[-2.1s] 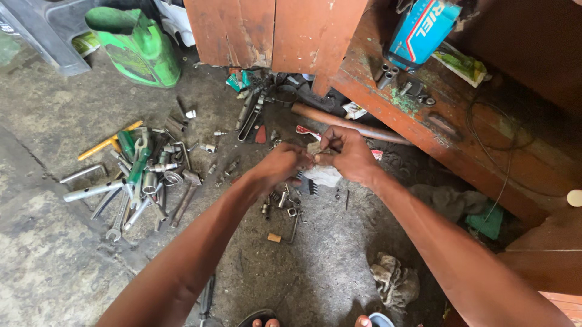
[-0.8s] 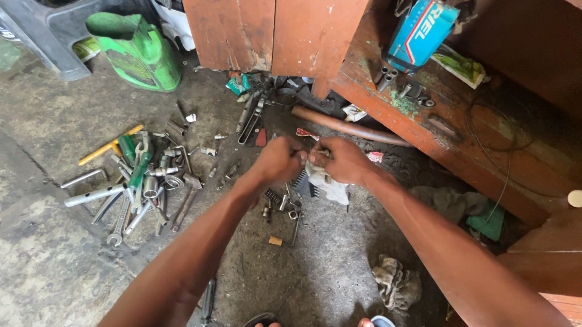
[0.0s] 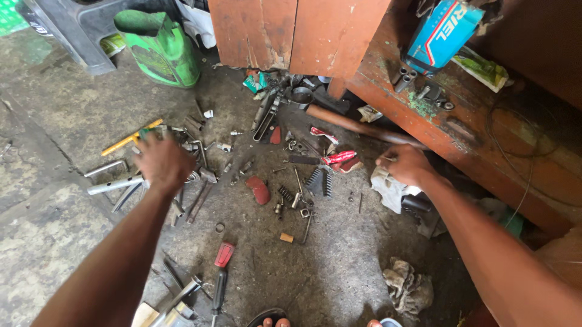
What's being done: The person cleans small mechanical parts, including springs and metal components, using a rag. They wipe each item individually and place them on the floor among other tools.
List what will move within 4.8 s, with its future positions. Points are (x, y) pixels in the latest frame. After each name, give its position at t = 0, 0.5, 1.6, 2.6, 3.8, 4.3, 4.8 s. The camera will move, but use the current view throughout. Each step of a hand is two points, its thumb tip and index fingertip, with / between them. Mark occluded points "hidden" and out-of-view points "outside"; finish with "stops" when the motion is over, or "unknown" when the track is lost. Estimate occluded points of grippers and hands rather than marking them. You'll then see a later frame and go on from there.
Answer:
dirty white rag: (389, 188) (376, 192) (339, 173) (335, 172) (330, 159) (346, 163) (338, 171)
thin small metal pin: hidden hidden (299, 166) (321, 158) hidden hidden (338, 146)
left hand: (188, 160)/(176, 147) (291, 194)/(289, 187) (300, 168)/(299, 169) (321, 161)/(319, 164) (298, 145)/(296, 150) (338, 148)/(335, 145) (335, 151)/(333, 145)
right hand: (377, 165)/(383, 161) (361, 171)/(364, 169) (340, 165)/(335, 150) (334, 160)/(333, 150) (355, 141)/(359, 135) (348, 149)/(355, 140) (351, 151)/(361, 148)

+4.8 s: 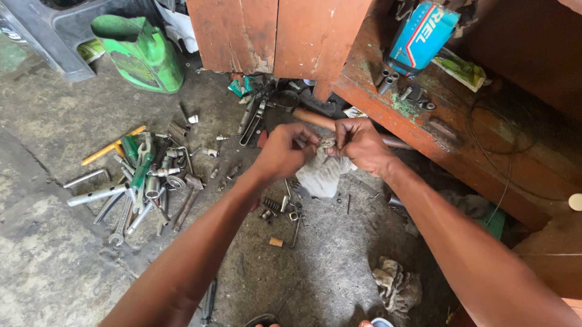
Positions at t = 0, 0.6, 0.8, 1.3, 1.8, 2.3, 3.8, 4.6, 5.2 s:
dirty white rag: (322, 171) (315, 173) (316, 175) (323, 180) (362, 184) (357, 188) (360, 190) stops
thin small metal pin: (320, 146) (317, 145) (316, 141) (306, 144) hidden hidden hidden hidden hidden
left hand: (318, 151)/(316, 146) (313, 154)/(313, 154) (309, 148)/(308, 147) (299, 153)/(300, 152) (215, 160)/(216, 155) (174, 164)/(179, 159) (310, 217)/(312, 215) (308, 215)/(309, 215) (305, 213)/(305, 213)
right hand: (334, 151)/(343, 148) (335, 153)/(336, 149) (330, 148)/(332, 146) (347, 152)/(342, 155) (380, 164)/(377, 167) (372, 168)/(369, 171) (363, 178)/(360, 177) (367, 170)/(371, 166) (372, 174)/(375, 170)

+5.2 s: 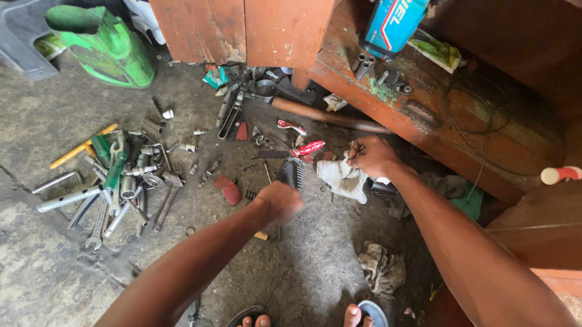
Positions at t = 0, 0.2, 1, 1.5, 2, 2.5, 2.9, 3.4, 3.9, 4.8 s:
dirty white rag: (343, 177) (337, 169) (298, 172) (301, 178) (324, 178) (294, 163) (295, 173) (291, 164) (348, 159) (346, 170)
left hand: (287, 207)/(287, 206) (294, 155)/(298, 157) (287, 146)/(286, 151) (287, 155)/(286, 155) (261, 136)/(264, 142) (290, 152)/(283, 152) (286, 151)/(288, 151) (284, 142)/(288, 147) (213, 153)/(216, 152) (270, 212)/(274, 208)
right hand: (351, 164)/(354, 160) (337, 154)/(337, 144) (301, 159)/(301, 151) (291, 156)/(289, 145) (325, 151)/(322, 146) (294, 148)/(296, 134) (297, 154)/(299, 143) (304, 139)/(308, 134) (360, 139)/(362, 131) (342, 156)/(342, 150)

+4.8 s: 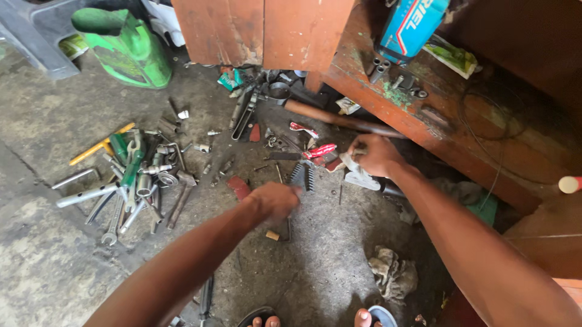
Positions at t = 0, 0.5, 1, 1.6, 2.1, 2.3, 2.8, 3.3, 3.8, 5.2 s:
dirty white rag: (358, 173) (361, 171) (336, 161) (318, 141) (321, 145) (320, 145) (324, 174) (341, 180) (318, 164) (284, 152)
long dark hex key: (289, 230) (289, 230) (294, 153) hidden hidden hidden hidden (271, 137) (306, 136) hidden
left hand: (282, 212)/(286, 209) (285, 213)/(283, 214) (291, 148)/(289, 151) (324, 160)/(307, 139) (321, 152)/(319, 155) (319, 147)/(315, 152) (304, 130)/(299, 141) (266, 111)/(273, 117) (306, 147)/(308, 156) (281, 138)/(285, 147)
right hand: (354, 159)/(354, 153) (358, 161)/(359, 152) (344, 135)/(335, 128) (331, 119)/(344, 94) (325, 117)/(340, 93) (317, 124)/(330, 101) (311, 149)/(322, 119) (324, 155)/(316, 129) (307, 141)/(304, 137) (290, 143)/(284, 132)

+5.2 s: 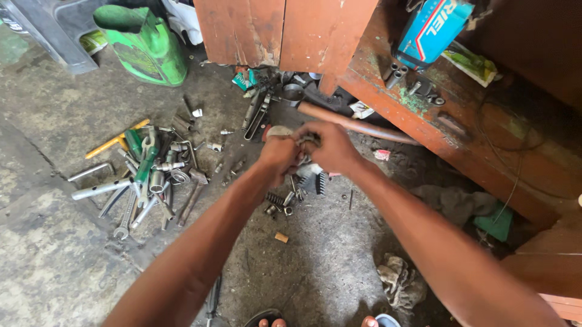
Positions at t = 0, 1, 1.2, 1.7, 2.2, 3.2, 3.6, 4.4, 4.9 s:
dirty white rag: (300, 154) (375, 178) (379, 186) (372, 191) (370, 195) (334, 167) (375, 161) (338, 153) (334, 156)
flat dark metal blade: (298, 158) (298, 158) (298, 158) (298, 158) (302, 157) (313, 135) (292, 123) hidden hidden
left hand: (297, 140)/(301, 149) (215, 137)/(211, 135) (174, 157)/(167, 149) (274, 159)/(272, 157) (283, 158)/(282, 155) (304, 135)/(305, 136) (271, 124)/(274, 126) (335, 162)/(330, 154) (314, 144)/(317, 157)
right hand: (307, 146)/(301, 134) (375, 158)/(365, 151) (374, 161)/(374, 158) (355, 171)/(358, 162) (355, 175)/(359, 166) (330, 153)/(334, 144) (368, 146)/(369, 137) (343, 122)/(339, 141) (334, 135)/(334, 139)

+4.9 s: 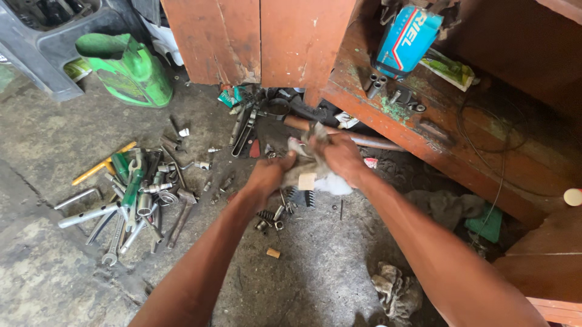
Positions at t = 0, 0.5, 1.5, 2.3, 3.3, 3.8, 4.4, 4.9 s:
dirty white rag: (314, 166) (308, 171) (334, 173) (358, 179) (354, 180) (317, 141) (320, 159) (311, 162)
flat dark metal blade: hidden hidden (283, 162) hidden (198, 149) stops
left hand: (293, 156)/(298, 169) (307, 147)/(305, 148) (274, 155)/(276, 167) (195, 172)/(193, 158) (244, 154)/(257, 134) (308, 162)/(296, 108) (324, 174)/(321, 173) (301, 137)/(322, 147)
right hand: (312, 146)/(314, 150) (308, 172)/(305, 164) (335, 162)/(325, 152) (343, 160)/(355, 150) (337, 166)/(341, 159) (325, 129)/(319, 129) (320, 126)/(324, 140) (312, 136)/(302, 133)

